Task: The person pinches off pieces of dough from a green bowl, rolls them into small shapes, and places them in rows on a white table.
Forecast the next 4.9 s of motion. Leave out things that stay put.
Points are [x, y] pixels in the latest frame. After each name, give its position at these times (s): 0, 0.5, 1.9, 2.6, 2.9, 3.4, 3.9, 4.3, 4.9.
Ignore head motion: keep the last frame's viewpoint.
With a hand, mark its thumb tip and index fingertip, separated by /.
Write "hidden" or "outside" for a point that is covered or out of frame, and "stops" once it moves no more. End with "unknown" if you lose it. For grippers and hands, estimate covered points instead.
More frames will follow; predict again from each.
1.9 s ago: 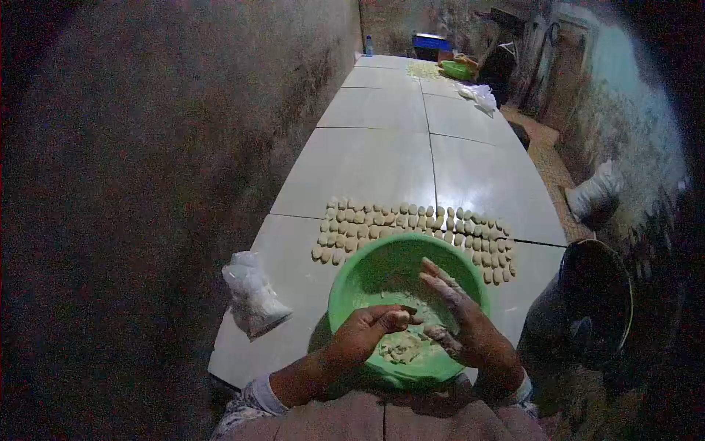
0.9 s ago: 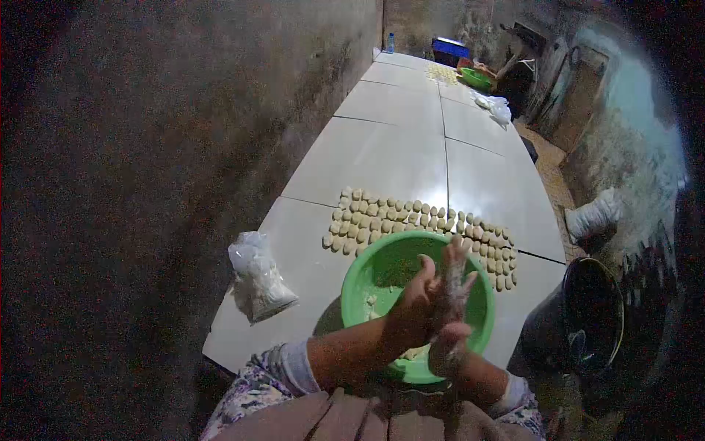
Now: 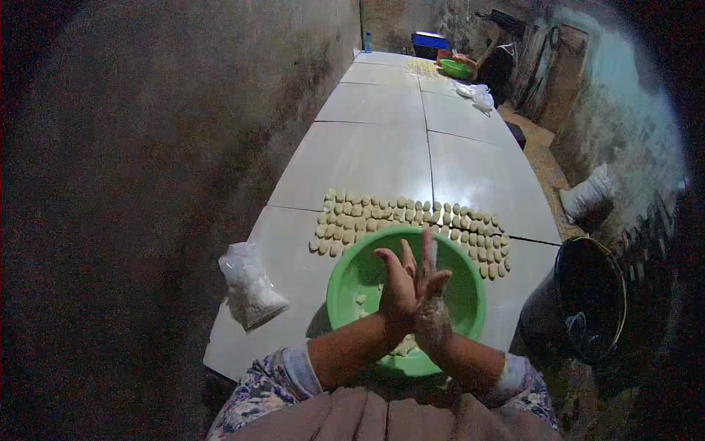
small oval dough piece: hidden hidden [418, 296] [429, 304] [432, 300] [425, 296] stops
left hand: [376, 248]/[413, 239] [376, 269]/[426, 261] [419, 292]/[428, 291] [424, 289]/[431, 307] [424, 298]/[436, 308] [419, 307]/[429, 307] [425, 297]/[427, 318] [422, 292]/[434, 319] [421, 302]/[423, 314]
right hand: [456, 269]/[430, 232] [417, 271]/[427, 225] [425, 304]/[414, 269] [433, 308]/[423, 278] [431, 298]/[432, 282] [425, 292]/[424, 306] [430, 291]/[423, 305] [439, 291]/[435, 303] [427, 295]/[425, 308]

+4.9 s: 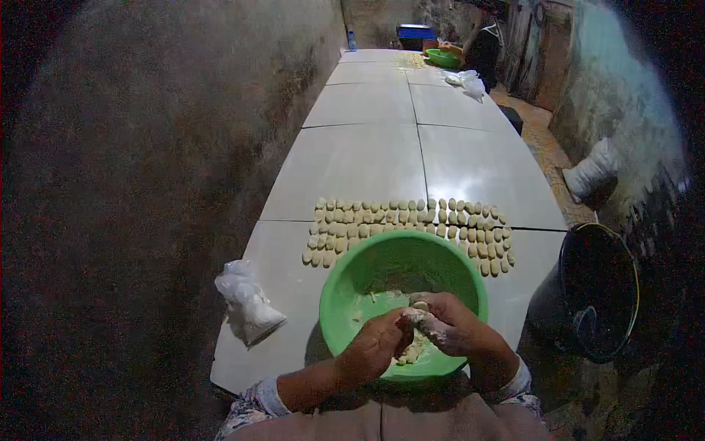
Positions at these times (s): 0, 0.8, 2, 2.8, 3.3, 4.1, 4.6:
small oval dough piece: [412, 313] [412, 312] [404, 305] [288, 208] [312, 204] stops
small oval dough piece: hidden hidden hidden hidden hidden [431, 336] [417, 322]
left hand: [405, 317]/[412, 327] [402, 314]/[422, 315] [397, 304]/[413, 305] [285, 200]/[286, 202] [311, 197]/[308, 198] [411, 350]/[421, 338] [408, 330]/[420, 325]
right hand: [410, 310]/[411, 322] [408, 338]/[400, 307] [408, 315]/[397, 287] [421, 329]/[415, 291] [424, 329]/[416, 296] [460, 332]/[458, 291] [440, 339]/[437, 303]

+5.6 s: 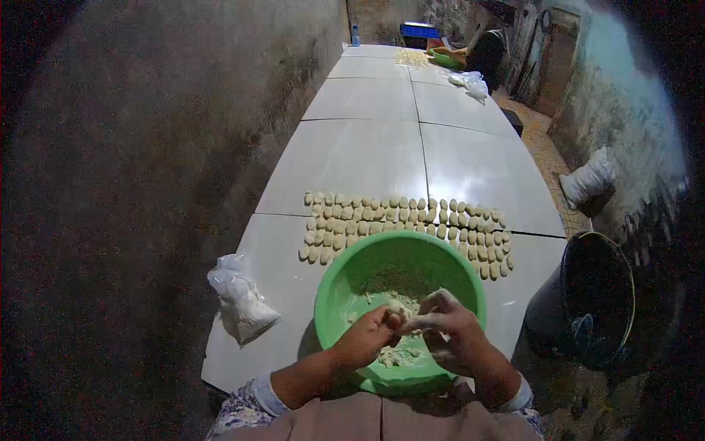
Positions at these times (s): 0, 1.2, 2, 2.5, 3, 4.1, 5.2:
small oval dough piece: [397, 313] [399, 339] [419, 274] [417, 282] [420, 291] [390, 310] [399, 306]
left hand: [401, 317]/[406, 316] [403, 343]/[395, 345] [414, 264]/[423, 250] [411, 291]/[417, 271] [407, 297]/[411, 286] [375, 261]/[421, 262] [385, 269]/[422, 266]
right hand: [427, 332]/[407, 309] [457, 281]/[454, 269] [424, 276]/[411, 264] [422, 286]/[432, 238] [427, 298]/[425, 271] [401, 309]/[396, 285] [406, 323]/[399, 301]

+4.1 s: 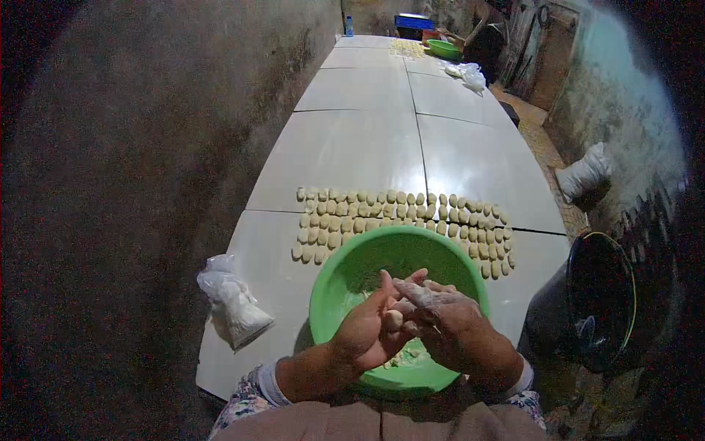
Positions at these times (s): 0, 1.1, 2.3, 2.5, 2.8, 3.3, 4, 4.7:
small oval dough piece: [393, 320] [402, 316] [399, 330] [417, 331] [411, 337] [406, 324] hidden hidden
left hand: [376, 267]/[426, 268] [387, 276]/[427, 271] [395, 324]/[405, 330] [407, 328]/[423, 334] [407, 328]/[411, 343] [377, 291]/[390, 323] unknown
right hand: [406, 320]/[400, 295] [410, 334]/[404, 312] [441, 337]/[435, 311] [429, 349]/[421, 328] [456, 304]/[457, 290] [449, 321]/[439, 297] [415, 380]/[429, 278] [374, 336]/[399, 280]

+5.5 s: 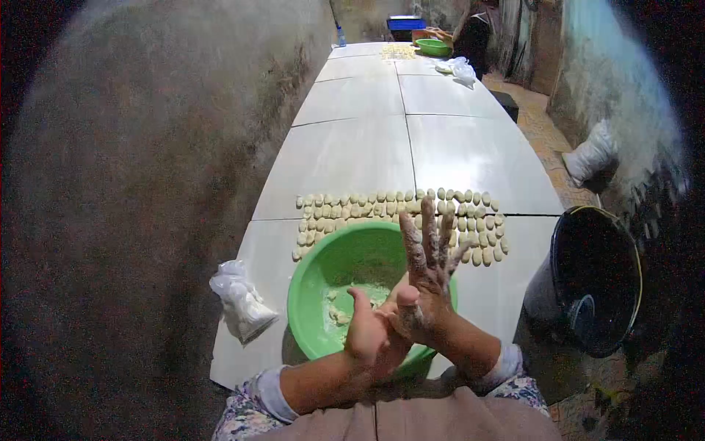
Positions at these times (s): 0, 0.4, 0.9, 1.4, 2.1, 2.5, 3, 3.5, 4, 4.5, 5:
small oval dough piece: hidden [362, 306] [349, 290] [344, 295] [345, 298] [339, 294] [326, 291] [331, 294] [322, 298] [316, 299] [312, 294]
left hand: [344, 281]/[419, 278] [328, 275]/[395, 266] [370, 302]/[390, 299] [368, 307]/[378, 331] [377, 310]/[381, 321] [368, 309]/[383, 316] [367, 305]/[382, 317] [360, 300]/[375, 317] [347, 308]/[363, 315] [345, 303]/[375, 306] [350, 296]/[365, 303]
right hand: [387, 290]/[406, 218] [389, 315]/[390, 293] [380, 308]/[373, 288] [375, 302]/[376, 312] [375, 291]/[375, 308] [374, 286]/[373, 307] [370, 284]/[367, 319] [372, 283]/[374, 310] [369, 324]/[355, 295] [370, 311]/[355, 293] [362, 308]/[359, 288]

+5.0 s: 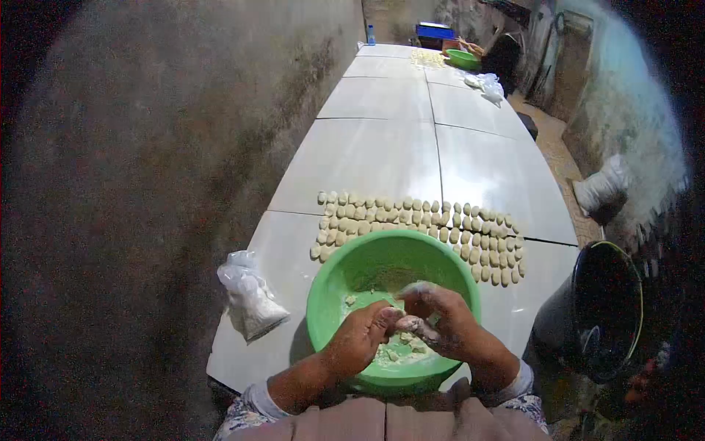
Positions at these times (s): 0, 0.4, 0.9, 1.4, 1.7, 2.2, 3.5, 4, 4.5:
small oval dough piece: [394, 316] [389, 298] [304, 207] [318, 208] [317, 209] [320, 209] [336, 214] stops
green plastic bowl: [394, 312] [394, 312] [394, 312] [394, 312] [394, 312] [394, 312] [408, 326] [391, 322] [381, 328]
left hand: [390, 308]/[399, 316] [384, 308]/[389, 293] [306, 203]/[305, 203] [316, 208]/[312, 205] [318, 207]/[312, 207] [313, 206]/[311, 203] [396, 356]/[395, 351] [401, 353]/[401, 341] [406, 358]/[410, 343]
right hand: [402, 322]/[401, 301] [398, 311]/[400, 298] [395, 323]/[391, 311] [393, 321]/[393, 311] [393, 321]/[392, 309] [395, 319]/[396, 307] [469, 335]/[470, 303] [457, 336]/[460, 309] [454, 329]/[456, 307]

